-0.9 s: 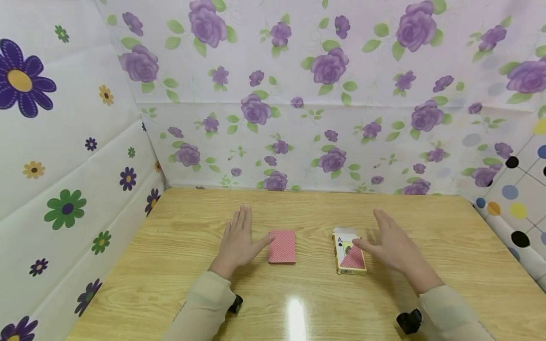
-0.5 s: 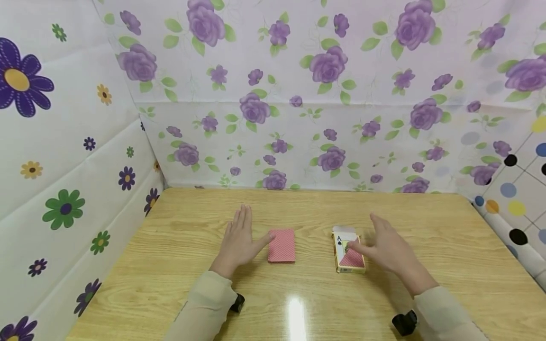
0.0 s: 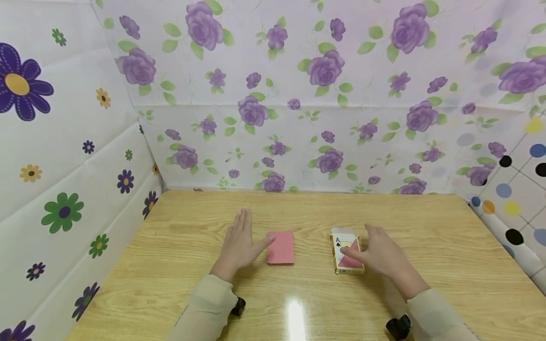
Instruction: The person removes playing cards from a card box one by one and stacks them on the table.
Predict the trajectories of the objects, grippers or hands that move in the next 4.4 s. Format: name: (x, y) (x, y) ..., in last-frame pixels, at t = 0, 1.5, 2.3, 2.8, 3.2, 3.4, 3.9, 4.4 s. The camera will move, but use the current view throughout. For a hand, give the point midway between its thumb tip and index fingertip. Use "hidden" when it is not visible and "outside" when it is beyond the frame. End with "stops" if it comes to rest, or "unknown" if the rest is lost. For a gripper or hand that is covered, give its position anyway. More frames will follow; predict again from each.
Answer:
playing card box: (347, 253) (344, 249) (346, 234) (348, 235) (347, 233) (347, 232) (344, 229) (343, 226)
right hand: (350, 234) (340, 263) (350, 241) (352, 237) (350, 235) (348, 232) (344, 230) (343, 226)

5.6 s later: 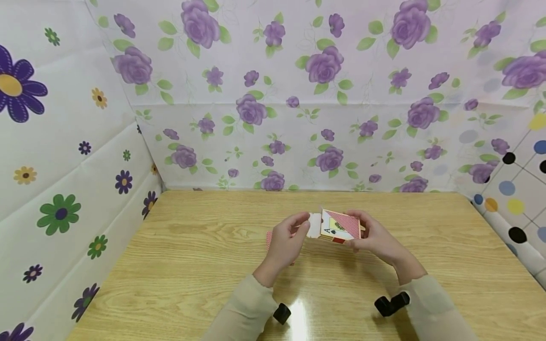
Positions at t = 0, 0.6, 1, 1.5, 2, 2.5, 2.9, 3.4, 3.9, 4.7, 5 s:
left hand: (305, 217) (312, 223) (313, 225) (314, 224) (315, 224) (316, 226) (316, 226) (315, 225) (314, 227) (309, 227) (306, 227)

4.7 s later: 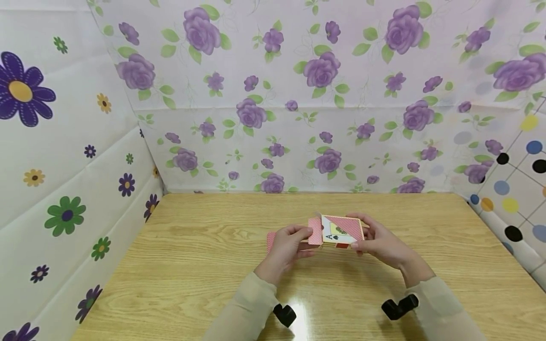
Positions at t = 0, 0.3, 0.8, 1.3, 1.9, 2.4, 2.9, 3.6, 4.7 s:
red-backed playing card: (316, 230) (314, 231) (315, 231) (314, 230) (313, 229) (311, 228) (309, 228) (305, 229) (294, 231)
left hand: (308, 227) (306, 227) (304, 227) (303, 226) (299, 225) (294, 224) (290, 223) (285, 222) (276, 220)

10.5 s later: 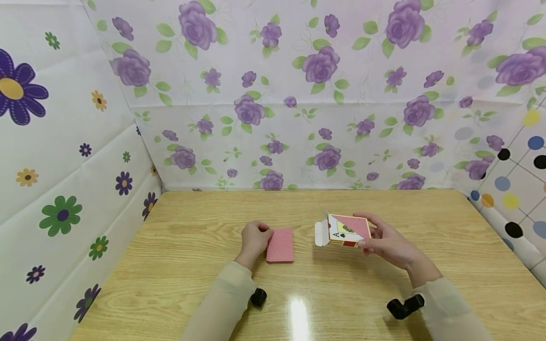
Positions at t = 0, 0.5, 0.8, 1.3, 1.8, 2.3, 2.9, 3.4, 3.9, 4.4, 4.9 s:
left hand: (269, 228) (268, 226) (267, 225) (269, 222) (274, 221) (283, 222) (294, 224) (303, 224) (308, 227) (311, 228) (315, 229)

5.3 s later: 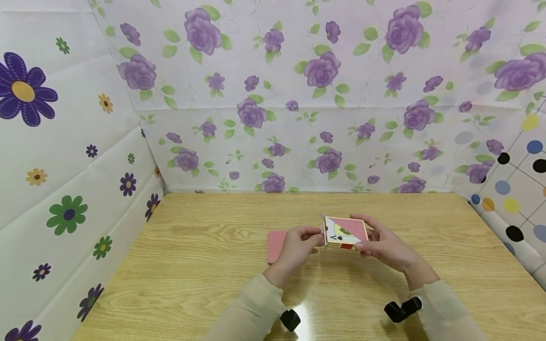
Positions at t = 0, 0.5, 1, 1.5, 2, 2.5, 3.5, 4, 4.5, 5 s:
left hand: (319, 231) (319, 230) (318, 228) (316, 228) (314, 230) (311, 230) (303, 230) (301, 229) (297, 228) (294, 227)

